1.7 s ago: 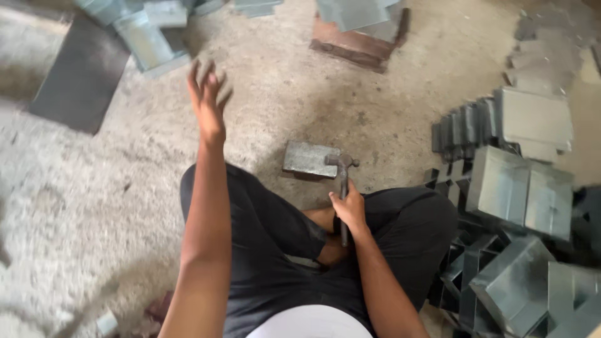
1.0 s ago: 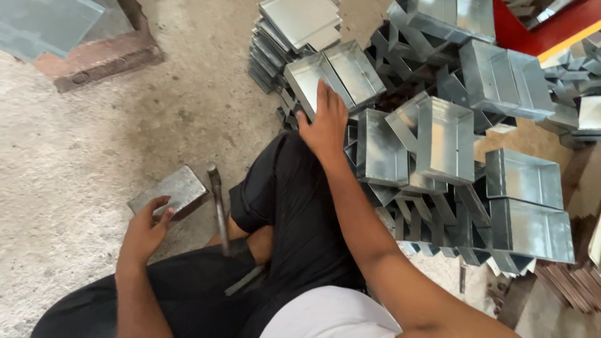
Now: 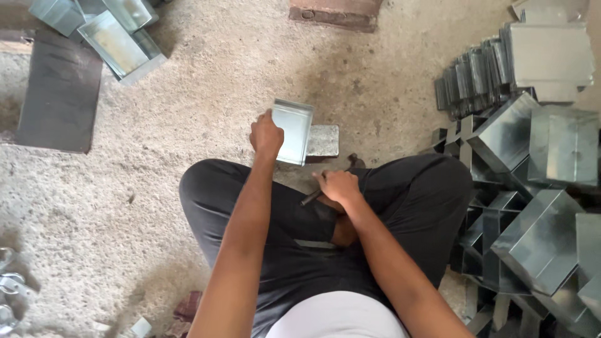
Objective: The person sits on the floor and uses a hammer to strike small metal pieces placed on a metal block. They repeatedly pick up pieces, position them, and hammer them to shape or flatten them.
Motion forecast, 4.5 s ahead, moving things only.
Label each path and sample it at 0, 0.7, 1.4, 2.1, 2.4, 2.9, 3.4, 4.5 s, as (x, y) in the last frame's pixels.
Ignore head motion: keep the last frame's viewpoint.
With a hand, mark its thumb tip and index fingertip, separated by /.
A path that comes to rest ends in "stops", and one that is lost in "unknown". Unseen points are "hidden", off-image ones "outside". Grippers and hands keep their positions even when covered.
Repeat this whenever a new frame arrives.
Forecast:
ball-peen hammer: (336, 180) (327, 163) (328, 149) (287, 141) (278, 142) (316, 165) (291, 143) (263, 164)
shallow galvanized metal box: (290, 132) (297, 149) (300, 155) (301, 153) (302, 153) (300, 139) (297, 139) (321, 122)
left hand: (274, 128)/(269, 109) (296, 132)/(299, 120) (300, 137)/(309, 120) (300, 138)/(314, 123) (302, 139)/(314, 123) (306, 128)/(312, 113) (308, 129)/(309, 121) (301, 138)/(297, 121)
right hand: (314, 176)/(323, 178) (344, 153)/(345, 153) (345, 154)/(356, 134) (334, 146)/(333, 123) (333, 147)/(334, 126) (339, 156)/(346, 142) (337, 128)/(344, 103) (333, 160)/(349, 127)

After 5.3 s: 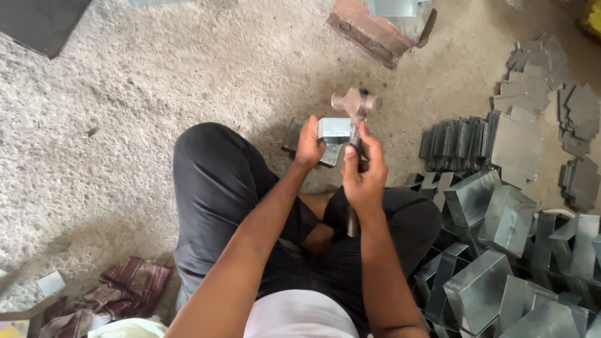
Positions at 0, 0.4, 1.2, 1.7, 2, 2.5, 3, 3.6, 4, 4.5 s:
ball-peen hammer: (355, 141) (346, 141) (364, 169) (346, 176) (345, 173) (345, 151) (349, 178) (355, 177) (371, 172) (359, 192)
shallow galvanized metal box: (340, 131) (343, 131) (308, 132) (305, 138) (313, 109) (314, 106) (309, 120) (318, 127) (318, 136) (323, 131)
left hand: (318, 139)/(324, 122) (319, 142)/(322, 126) (295, 119)/(289, 102) (296, 122)/(304, 111) (315, 118)/(318, 99) (304, 114)/(312, 92) (306, 122)/(305, 101) (319, 154)/(318, 146) (338, 126)/(326, 129) (333, 117)/(325, 123)
right hand: (347, 149)/(355, 128) (343, 153)/(352, 133) (358, 169)/(368, 156) (342, 173)/(350, 161) (339, 170)/(347, 159) (340, 155)/(346, 138) (344, 170)/(353, 160) (350, 172)/(362, 163) (365, 176)/(376, 164) (349, 192)/(361, 174)

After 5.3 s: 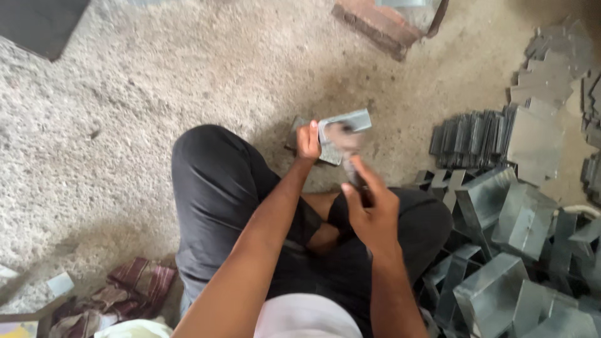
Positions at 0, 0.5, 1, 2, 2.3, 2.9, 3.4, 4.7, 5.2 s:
ball-peen hammer: (354, 171) (368, 162) (371, 180) (370, 158) (362, 157) (361, 157) (354, 171) (351, 155) (367, 160)
shallow galvanized metal box: (344, 126) (340, 123) (337, 121) (312, 131) (316, 138) (314, 135) (293, 127) (306, 149) (308, 126)
left hand: (315, 124)/(315, 126) (315, 123)/(317, 136) (322, 118)/(316, 125) (329, 155)/(341, 116) (334, 154)/(337, 110) (335, 149)/(322, 108) (316, 126)/(320, 119) (310, 130)/(324, 120) (324, 124)/(331, 113)
right hand: (349, 188)/(360, 164) (359, 177)/(372, 156) (362, 181)/(378, 166) (361, 163)/(371, 150) (357, 156)/(368, 139) (355, 164)/(363, 150) (347, 169)/(357, 156) (346, 159)/(350, 146) (362, 162)/(371, 151)

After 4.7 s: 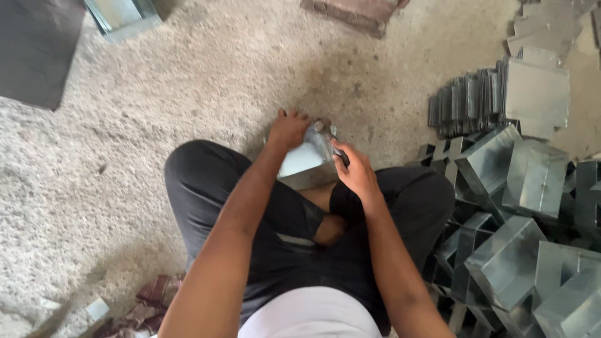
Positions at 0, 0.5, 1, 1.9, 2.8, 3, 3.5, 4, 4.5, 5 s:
ball-peen hammer: (338, 152) (356, 155) (354, 150) (354, 149) (321, 138) (335, 129) (333, 140) (329, 145) (368, 145) (353, 161)
shallow galvanized metal box: (299, 152) (294, 130) (295, 130) (296, 132) (330, 122) (330, 124) (333, 126) (330, 127) (304, 130) (306, 123)
left hand: (300, 133)/(312, 120) (310, 125)/(314, 113) (303, 129)/(308, 118) (308, 122)/(308, 120) (310, 134)/(309, 121) (311, 135)/(309, 121) (312, 136)/(308, 126) (312, 135)/(309, 121) (295, 134)/(279, 106) (287, 120)/(280, 104)
right hand: (334, 157)/(335, 144) (351, 157)/(359, 145) (355, 143)/(364, 129) (344, 150)/(354, 134) (323, 146)/(327, 119) (330, 153)/(338, 122) (327, 163)/(334, 141) (326, 160)/(329, 139) (360, 156)/(370, 136) (347, 170)/(358, 153)

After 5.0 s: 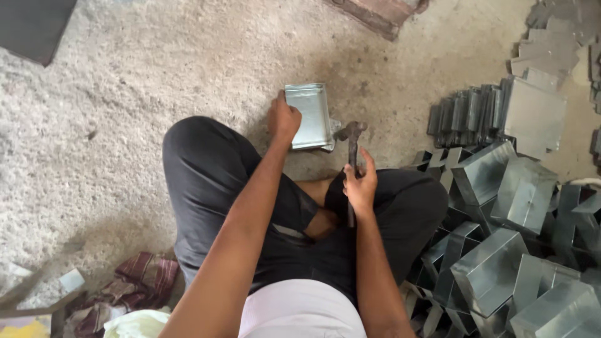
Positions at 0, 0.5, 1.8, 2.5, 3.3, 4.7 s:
ball-peen hammer: (352, 160) (342, 164) (342, 167) (341, 161) (340, 174) (345, 166)
shallow galvanized metal box: (307, 116) (300, 97) (301, 114) (298, 114) (324, 115) (288, 110)
left hand: (289, 112)/(283, 95) (314, 115)/(320, 87) (311, 114)/(314, 90) (315, 127)/(304, 126) (295, 111)/(297, 115) (307, 128)/(306, 126)
right hand: (345, 168)/(358, 152) (340, 164)/(353, 145) (337, 168)/(349, 154) (337, 171)/(351, 156) (334, 190)/(351, 165) (333, 173)/(350, 157)

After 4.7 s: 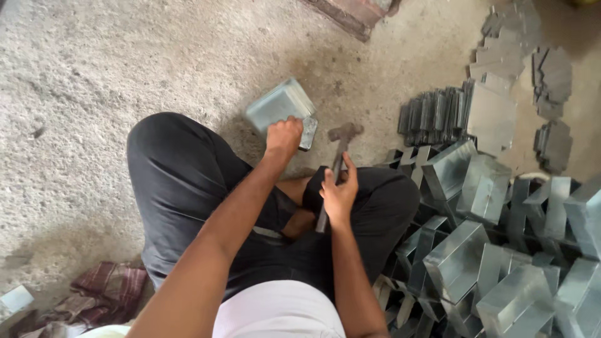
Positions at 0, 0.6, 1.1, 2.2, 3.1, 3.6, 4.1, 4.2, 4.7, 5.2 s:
ball-peen hammer: (336, 164) (340, 146) (330, 159) (318, 166) (321, 158) (321, 158) (321, 158) (323, 156) (330, 165) (338, 144)
shallow galvanized metal box: (280, 108) (294, 131) (292, 128) outside outside outside outside outside outside hidden
shallow galvanized metal box: (483, 190) (483, 190) (483, 190) (483, 190) (522, 206) (381, 116) (281, 129) (277, 130) (283, 140) (284, 136)
left hand: (298, 127)/(298, 124) (311, 142)/(300, 99) (282, 117)/(269, 105) outside/(594, 325) (278, 128)/(283, 115) (265, 82)/(264, 78) (285, 109)/(282, 99) (282, 109)/(283, 98) (290, 124)/(300, 106) (292, 121)/(300, 108)
right hand: (326, 172)/(342, 156) (333, 163)/(351, 144) (326, 167)/(336, 152) (314, 175)/(323, 159) (481, 164)/(533, 177) (379, 147)/(373, 134) (313, 156)/(321, 144) (317, 161)/(325, 153) (323, 167)/(340, 146) (337, 157)/(349, 131)

